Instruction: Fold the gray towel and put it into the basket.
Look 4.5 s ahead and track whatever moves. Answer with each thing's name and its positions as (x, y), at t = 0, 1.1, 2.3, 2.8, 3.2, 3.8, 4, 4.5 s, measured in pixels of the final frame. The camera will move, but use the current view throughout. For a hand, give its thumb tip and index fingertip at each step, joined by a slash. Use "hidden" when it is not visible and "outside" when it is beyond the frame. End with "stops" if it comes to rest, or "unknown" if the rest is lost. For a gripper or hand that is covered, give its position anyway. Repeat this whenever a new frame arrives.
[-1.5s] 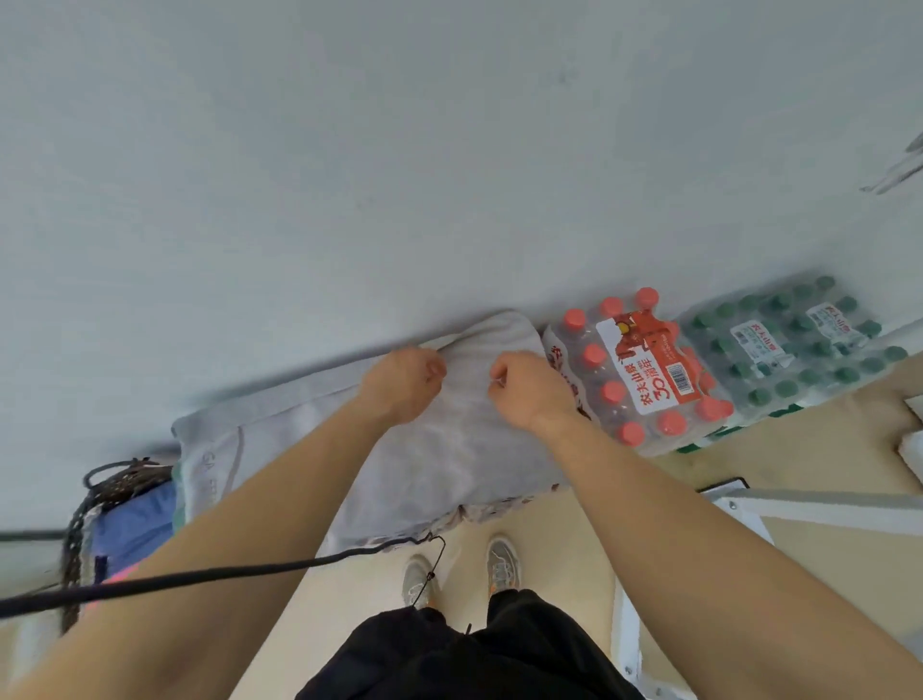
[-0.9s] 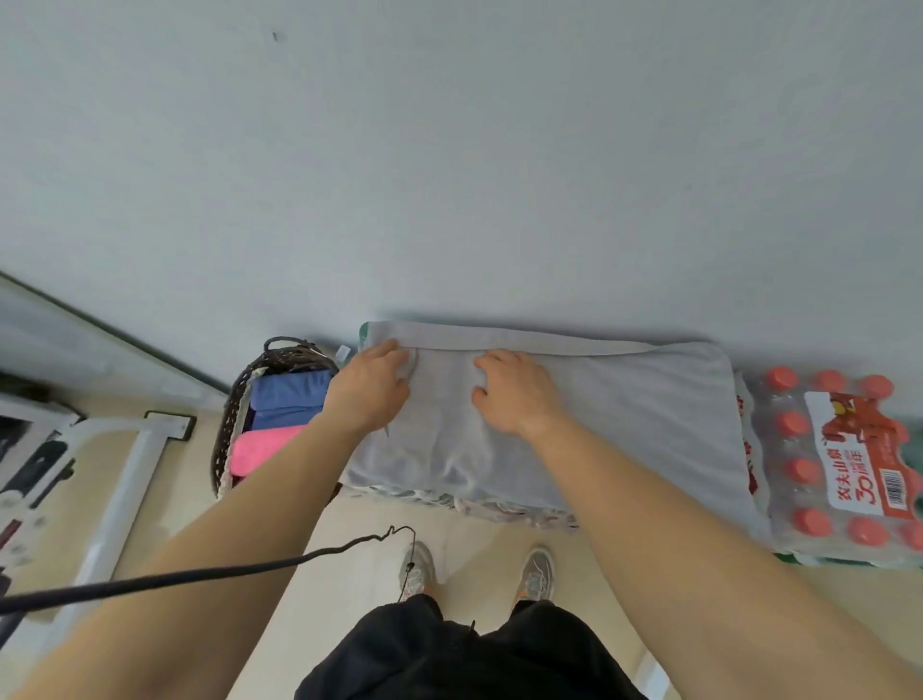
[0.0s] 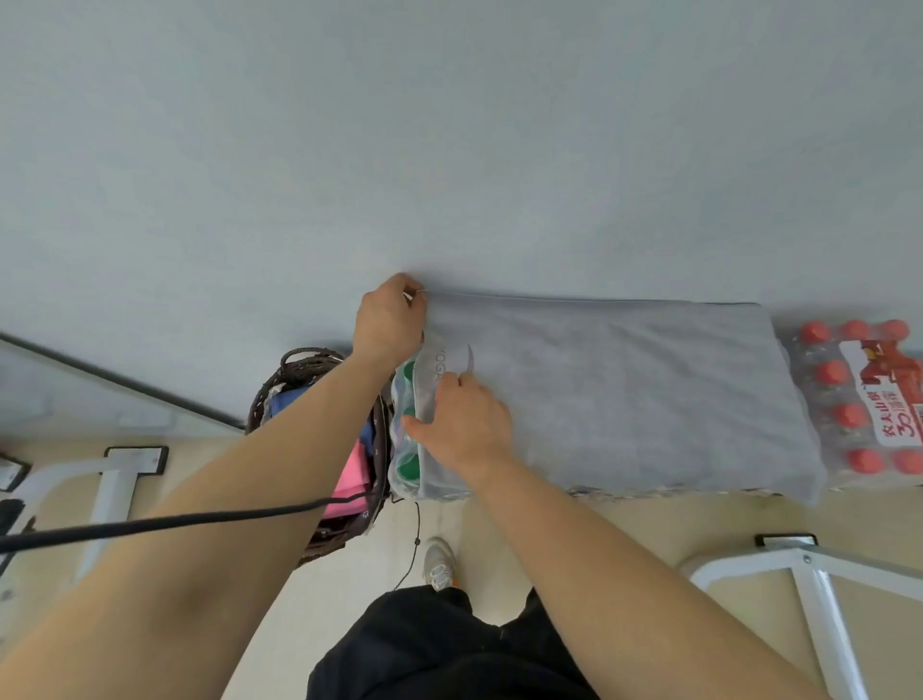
gray towel: (606, 397) (578, 407) (574, 427) (686, 435) (686, 427) (668, 412) stops
left hand: (416, 292)/(419, 297) (367, 303)/(380, 312) (523, 286)/(537, 277) (718, 270)/(719, 268) (741, 296)/(741, 297) (693, 327)/(688, 321) (688, 322)/(673, 312) (675, 330)/(645, 306)
right hand: (406, 417)/(443, 393) (450, 511)/(444, 486) (619, 512)/(605, 513) (811, 506)/(794, 499) (807, 497)/(794, 489) (741, 349)/(738, 336) (722, 320)/(728, 318) (719, 309)/(716, 309)

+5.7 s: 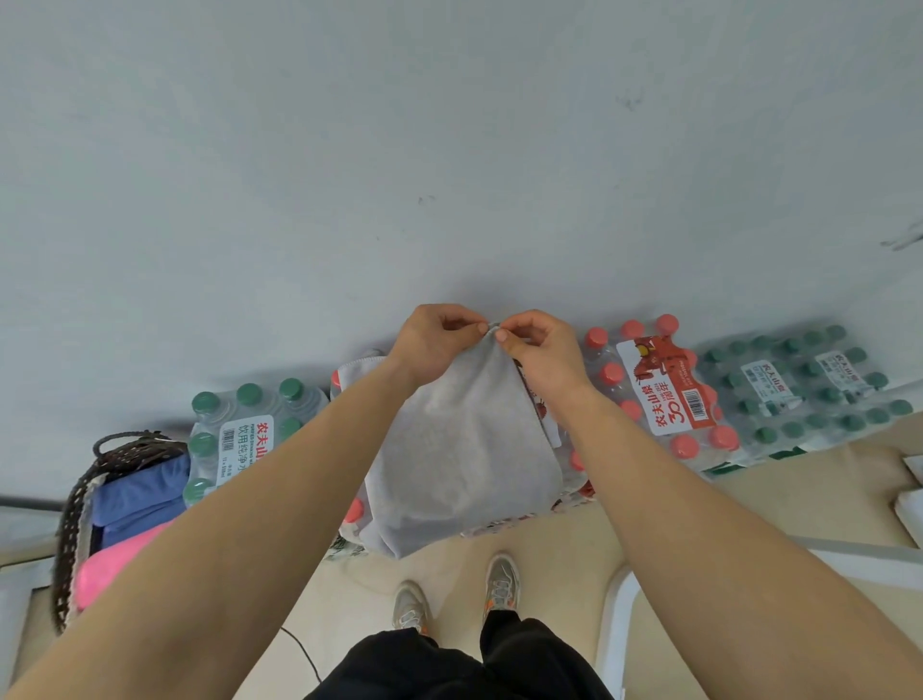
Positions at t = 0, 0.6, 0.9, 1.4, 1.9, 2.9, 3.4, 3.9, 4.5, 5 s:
gray towel: (461, 440) (459, 441) (449, 431) (436, 421) (419, 434) (430, 493) (414, 417) (426, 417) (434, 421) (434, 426)
left hand: (482, 327)/(486, 327) (438, 365)/(423, 368) (367, 358)/(355, 359) (303, 349)/(304, 350) (294, 331)/(291, 337) (297, 417)/(293, 422) (292, 313)/(293, 320) (312, 368)/(309, 368) (342, 458)/(341, 460) (345, 455)/(344, 469)
right hand: (497, 334)/(499, 331) (502, 322)/(490, 318) (510, 303)/(499, 300) (516, 289)/(510, 283) (535, 321)/(527, 315) (555, 381)/(537, 384) (524, 284)/(510, 284) (540, 344)/(516, 336) (530, 430)/(529, 426) (533, 442)/(533, 436)

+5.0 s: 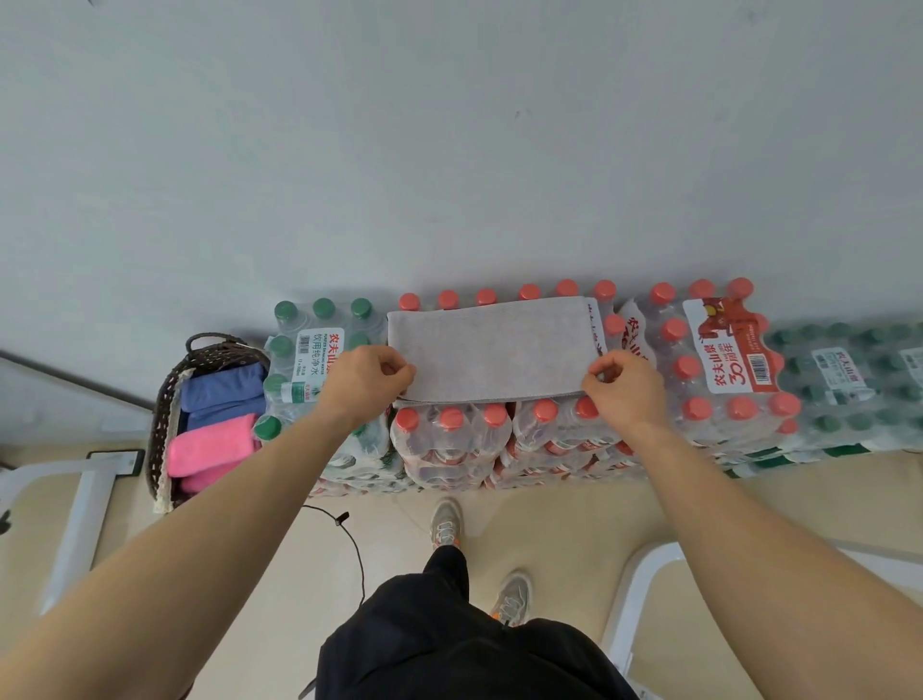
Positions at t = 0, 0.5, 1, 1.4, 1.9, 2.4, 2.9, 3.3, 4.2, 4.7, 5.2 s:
gray towel: (495, 351) (494, 350) (490, 352) (497, 352) (496, 353) (499, 347) (412, 333) (402, 326) (450, 346) stops
left hand: (410, 366)/(408, 378) (458, 353)/(456, 322) (459, 338)/(437, 300) (416, 333)/(428, 309) (410, 330)/(396, 307) (417, 328)/(408, 323) (337, 292)/(329, 293) (343, 278)/(335, 279) (492, 323)/(483, 334) (446, 319)/(457, 304) (446, 346)/(446, 308)
right hand: (588, 379)/(588, 374) (519, 348)/(520, 310) (520, 338)/(532, 296) (548, 333)/(570, 295) (451, 380)/(444, 328) (450, 378)/(441, 324) (425, 392)/(401, 350) (396, 388)/(372, 343) (493, 391)/(495, 345) (466, 348)/(472, 306) (451, 362)/(466, 319)

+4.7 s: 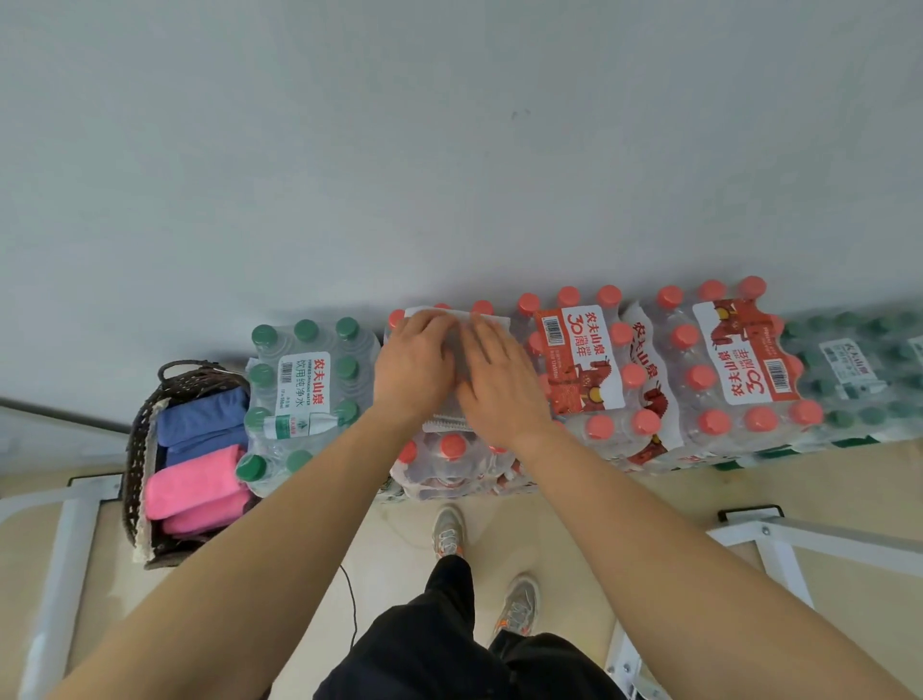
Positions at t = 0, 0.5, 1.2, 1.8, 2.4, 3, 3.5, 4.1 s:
gray towel: (454, 368) (447, 369) (434, 370) (402, 366) (410, 372) (430, 377) (438, 380) (431, 377)
left hand: (441, 341)/(453, 322) (442, 368)/(439, 325) (417, 362)/(390, 361) (382, 352)/(369, 341) (409, 338)/(399, 328) (448, 369)/(434, 343) (446, 379)/(416, 340) (442, 379)/(398, 347)
right hand: (465, 373)/(469, 324) (449, 386)/(463, 336) (460, 398)/(429, 376) (414, 422)/(393, 388) (434, 433)/(413, 383) (448, 352)/(429, 325) (458, 356)/(446, 317) (423, 331)/(408, 314)

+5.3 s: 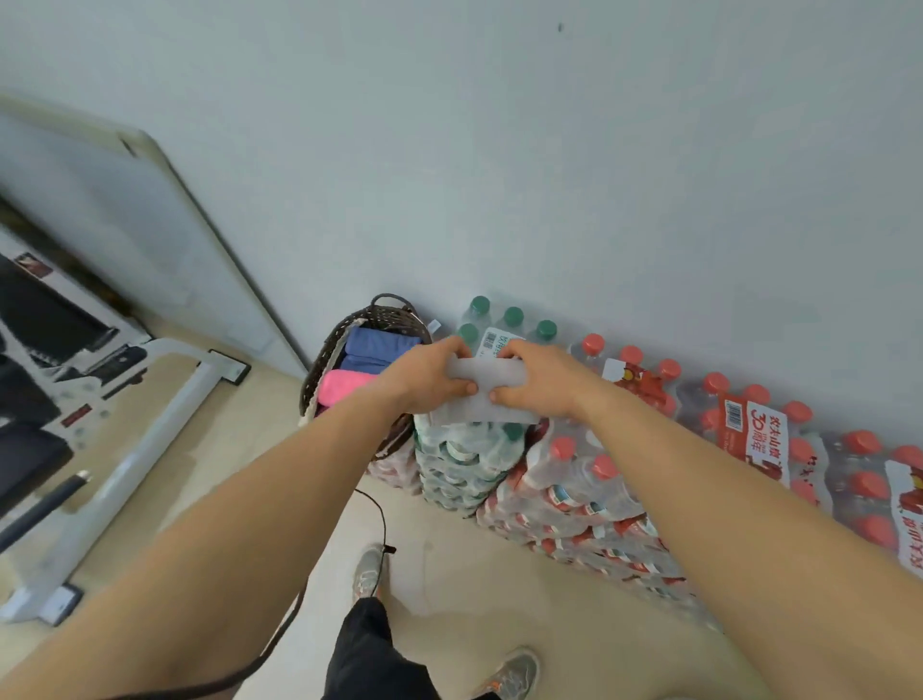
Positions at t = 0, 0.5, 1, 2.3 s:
gray towel: (485, 391) (364, 332) (374, 356) (378, 357)
left hand: (475, 388)/(464, 364) (355, 324)/(343, 305) (368, 343)/(359, 332) (363, 362)/(366, 352)
right hand: (494, 395)/(498, 365) (379, 327)/(390, 306) (392, 352)/(403, 342) (403, 359)/(401, 356)

